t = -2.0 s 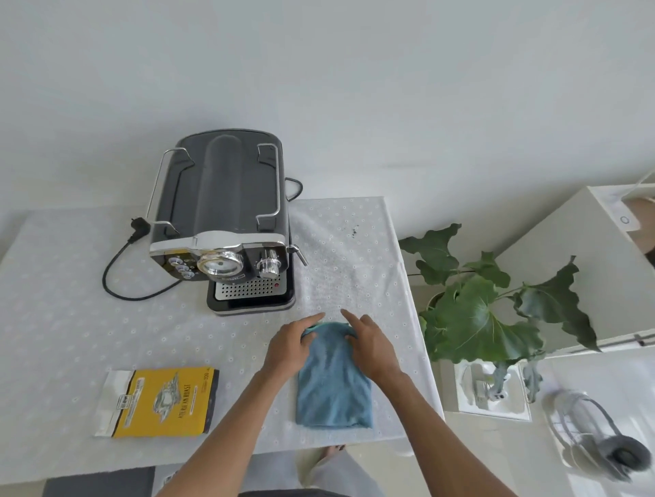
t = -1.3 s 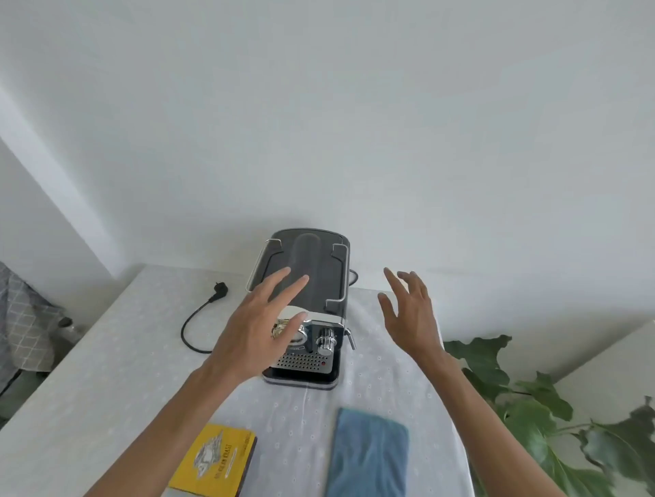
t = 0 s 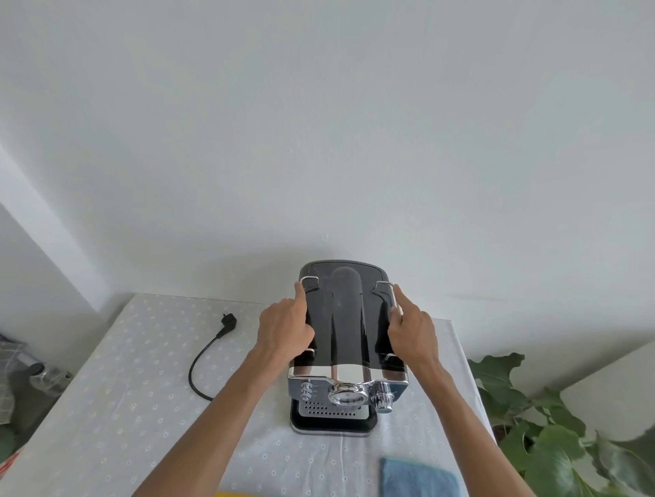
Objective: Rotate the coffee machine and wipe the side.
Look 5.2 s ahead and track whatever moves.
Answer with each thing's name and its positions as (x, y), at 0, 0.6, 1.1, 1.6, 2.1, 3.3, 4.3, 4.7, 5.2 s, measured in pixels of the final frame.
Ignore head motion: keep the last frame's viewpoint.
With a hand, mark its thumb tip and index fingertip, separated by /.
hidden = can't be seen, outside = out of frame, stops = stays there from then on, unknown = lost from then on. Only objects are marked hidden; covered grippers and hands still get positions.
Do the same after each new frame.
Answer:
black and chrome coffee machine: (346, 343) (326, 351) (326, 366) (317, 359) stops
blue cleaning cloth: (418, 480) (418, 480) (418, 480) (418, 480) (418, 480) outside outside outside (397, 427)
left hand: (293, 319)/(296, 275) (275, 293)/(310, 258) (295, 283)/(342, 275) (283, 282)/(329, 273) (327, 339)/(329, 303) (409, 495)/(394, 474) (408, 496)/(405, 470) (403, 478)/(399, 459) (397, 422)/(392, 413)
right hand: (398, 310)/(393, 284) (386, 335)/(402, 304) unknown

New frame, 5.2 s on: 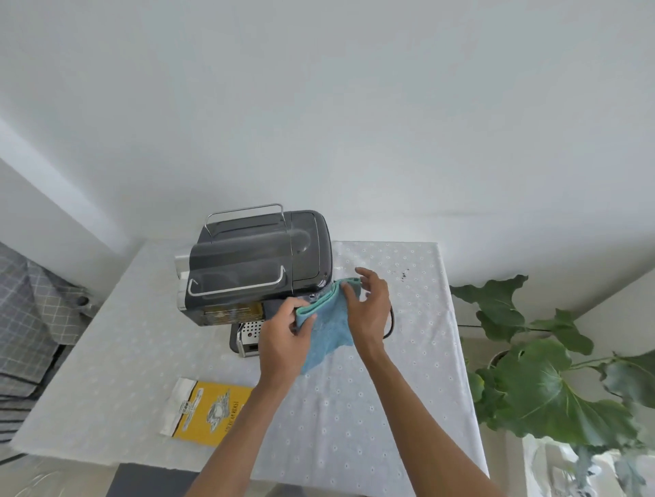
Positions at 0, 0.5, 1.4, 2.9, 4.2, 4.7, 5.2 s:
blue cleaning cloth: (327, 324) (314, 309) (324, 298) (332, 313) (323, 311) (335, 297) (343, 300)
left hand: (315, 315)/(310, 307) (293, 314)/(294, 298) (303, 262)/(304, 221) (303, 268)/(310, 228) (301, 270)/(312, 233) (308, 270)/(318, 232) (320, 265)/(322, 227)
right hand: (346, 284)/(355, 271) (335, 283)/(343, 269) (341, 284)/(327, 277) (342, 301)/(346, 287) (338, 296)/(337, 279) (332, 269)/(328, 258) (336, 274)/(330, 260)

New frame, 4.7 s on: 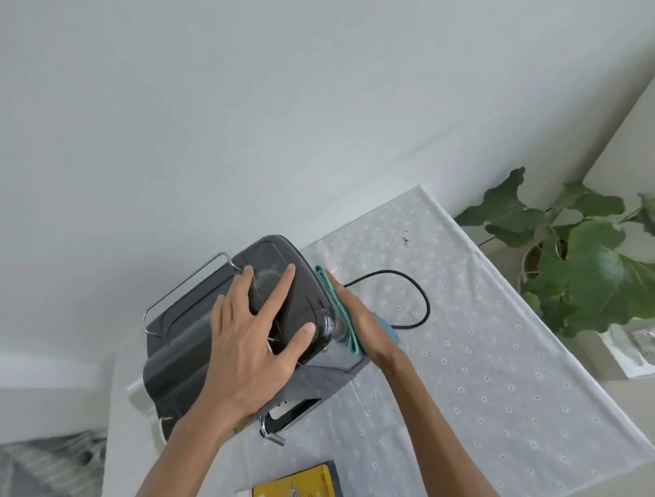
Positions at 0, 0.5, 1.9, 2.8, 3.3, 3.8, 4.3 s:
blue cleaning cloth: (353, 318) (363, 313) (349, 333) (339, 366) (355, 323) (293, 288) (279, 303)
left hand: (308, 323)/(291, 265) (318, 305)/(292, 254) (313, 322)/(294, 262) (308, 328)/(289, 266) (285, 340)/(268, 280) (199, 355)/(178, 311) (193, 359)/(172, 311)
right hand: (332, 288)/(318, 275) (339, 289)/(322, 276) (358, 318)/(346, 288) (354, 319)/(332, 317) (363, 300)/(339, 293) (241, 278)/(231, 295) (265, 285)/(248, 270)

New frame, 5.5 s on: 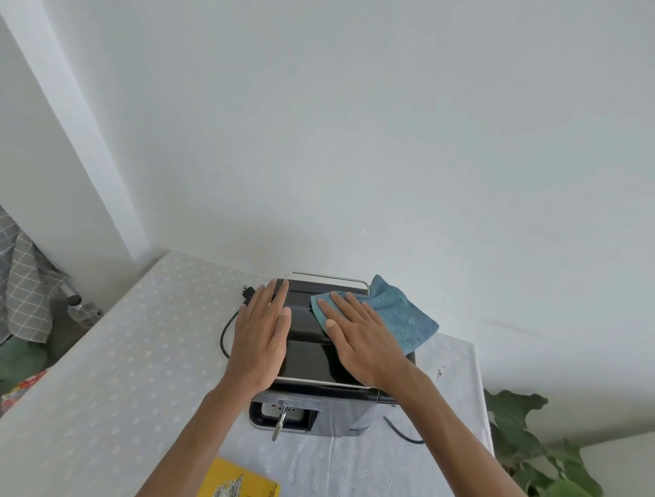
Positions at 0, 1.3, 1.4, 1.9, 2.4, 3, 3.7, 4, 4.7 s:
blue cleaning cloth: (384, 320) (355, 320) (336, 314) (329, 319) (334, 330) (366, 337) (333, 327) (337, 335) (339, 338)
left hand: (285, 309)/(285, 278) (264, 304)/(266, 278) (262, 303)/(263, 276) (252, 301)/(256, 281) (257, 304)/(256, 282) (265, 306)/(257, 283) (265, 306)/(256, 281) (271, 306)/(257, 280) (327, 307)/(317, 303)
right hand: (330, 320)/(322, 294) (314, 314)/(313, 291) (290, 308)/(288, 285) (283, 328)/(269, 301) (310, 350)/(283, 330) (355, 352)/(330, 344) (310, 316)/(298, 290) (312, 332)/(306, 298) (377, 295)/(376, 268)

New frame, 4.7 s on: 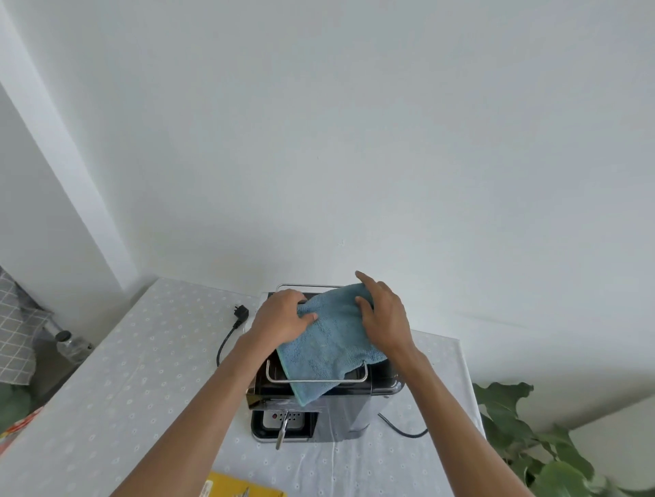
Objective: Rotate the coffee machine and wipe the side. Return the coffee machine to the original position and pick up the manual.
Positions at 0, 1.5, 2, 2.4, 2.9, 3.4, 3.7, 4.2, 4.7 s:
black and chrome coffee machine: (322, 369) (322, 369) (322, 369) (322, 369) (323, 356) (319, 362) (330, 346) (346, 355) (347, 355)
blue cleaning cloth: (330, 340) outside outside stops
left hand: (317, 313)/(307, 310) (376, 490)/(381, 473) outside/(413, 467) (433, 385)/(439, 337) (310, 299)/(320, 274) (320, 283)/(332, 274) (323, 278)/(305, 257) (328, 306)/(307, 284) (315, 323)/(302, 303)
right hand: (362, 297)/(358, 273) outside/(443, 494) outside/(460, 471) (504, 379)/(523, 351) (335, 367)/(380, 360) (361, 364)/(394, 348) (384, 304)/(397, 288) (398, 319)/(399, 299) (384, 340)/(398, 313)

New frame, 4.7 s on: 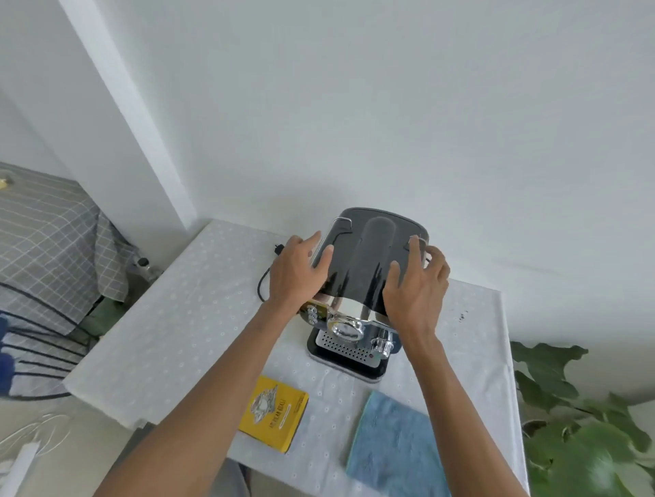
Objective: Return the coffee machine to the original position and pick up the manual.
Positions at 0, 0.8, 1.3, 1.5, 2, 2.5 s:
yellow foil packet: (268, 410) (251, 408) (167, 401) (111, 434) (103, 488) (127, 488)
left hand: (328, 243)/(319, 227) (240, 417)/(213, 408) (149, 421)/(136, 401) (94, 465)/(76, 448) outside outside
right hand: (396, 265)/(413, 240) (269, 396)/(279, 379) (206, 403)/(204, 377) (155, 430)/(145, 414) (128, 479)/(127, 464) (145, 475)/(138, 459)

